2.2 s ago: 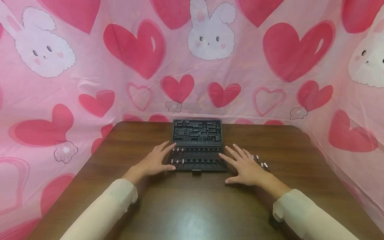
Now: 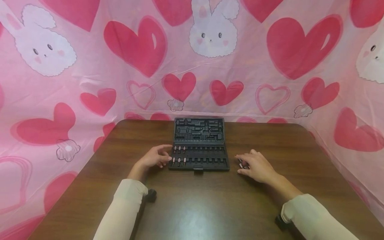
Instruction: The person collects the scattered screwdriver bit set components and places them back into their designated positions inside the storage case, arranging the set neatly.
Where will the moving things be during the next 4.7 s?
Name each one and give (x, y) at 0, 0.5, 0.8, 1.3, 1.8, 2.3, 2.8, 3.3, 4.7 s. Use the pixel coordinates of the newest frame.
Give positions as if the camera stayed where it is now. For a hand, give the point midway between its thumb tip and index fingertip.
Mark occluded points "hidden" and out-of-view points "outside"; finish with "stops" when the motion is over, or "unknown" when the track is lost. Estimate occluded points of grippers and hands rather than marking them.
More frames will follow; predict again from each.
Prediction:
silver socket bit: (241, 165) (241, 165) (240, 165) (239, 165) (238, 164) (234, 161) (228, 159) (225, 159) (224, 161)
right hand: (237, 166) (238, 167) (238, 168) (240, 169) (239, 167) (235, 164) (229, 160) (226, 160) (224, 163)

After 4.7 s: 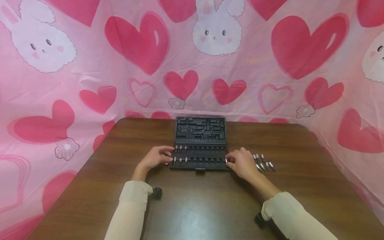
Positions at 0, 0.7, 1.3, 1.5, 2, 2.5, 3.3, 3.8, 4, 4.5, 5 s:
silver socket bit: hidden hidden hidden hidden hidden (250, 171) (248, 170) (247, 170) (246, 169) (240, 164) (231, 158)
right hand: (227, 163) (227, 163) (226, 164) (228, 162) (236, 159) (242, 163) (247, 171) (248, 173) (247, 172) (240, 166) (232, 159)

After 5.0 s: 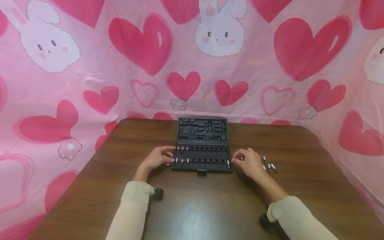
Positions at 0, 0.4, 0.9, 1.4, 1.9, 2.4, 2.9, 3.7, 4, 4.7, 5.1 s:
silver socket bit: (233, 159) (226, 158) (222, 159) (222, 160) stops
right hand: (234, 161) (226, 160) (222, 161) (222, 161) (223, 164) (222, 164) (224, 164) (239, 162) (245, 164) (253, 169) (254, 171)

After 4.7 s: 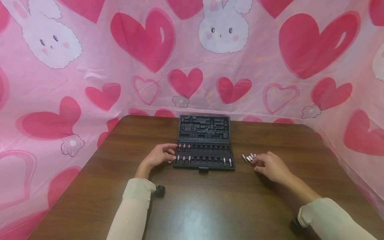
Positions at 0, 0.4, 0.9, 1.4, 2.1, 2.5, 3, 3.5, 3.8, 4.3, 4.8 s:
silver socket bit: hidden (257, 168) (256, 167) (254, 167) (245, 164) (240, 161) (235, 161) (227, 159) (225, 158) (221, 160) (219, 160)
right hand: (255, 168) (256, 170) (256, 171) (255, 170) (245, 166) (240, 164) (235, 163) (227, 162) (225, 161) (221, 162) (218, 162)

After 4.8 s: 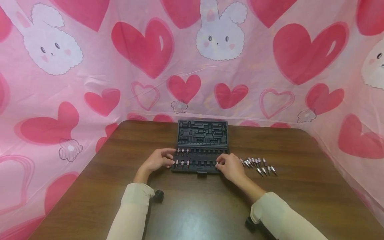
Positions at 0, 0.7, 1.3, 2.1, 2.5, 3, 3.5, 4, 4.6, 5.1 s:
right hand: (217, 166) (216, 166) (216, 166) (216, 165) (216, 165) (221, 166) (234, 166) (245, 167) (256, 170) (259, 172)

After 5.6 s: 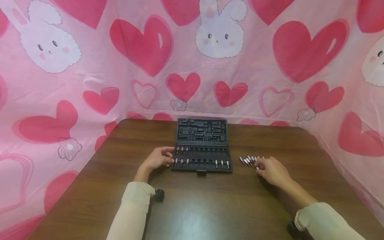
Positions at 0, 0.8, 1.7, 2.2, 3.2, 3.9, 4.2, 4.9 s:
silver socket bit: (257, 168) (251, 167) (236, 162) (226, 161) (214, 161) (210, 160) stops
right hand: (258, 171) (252, 170) (237, 165) (226, 164) (213, 164) (209, 163) stops

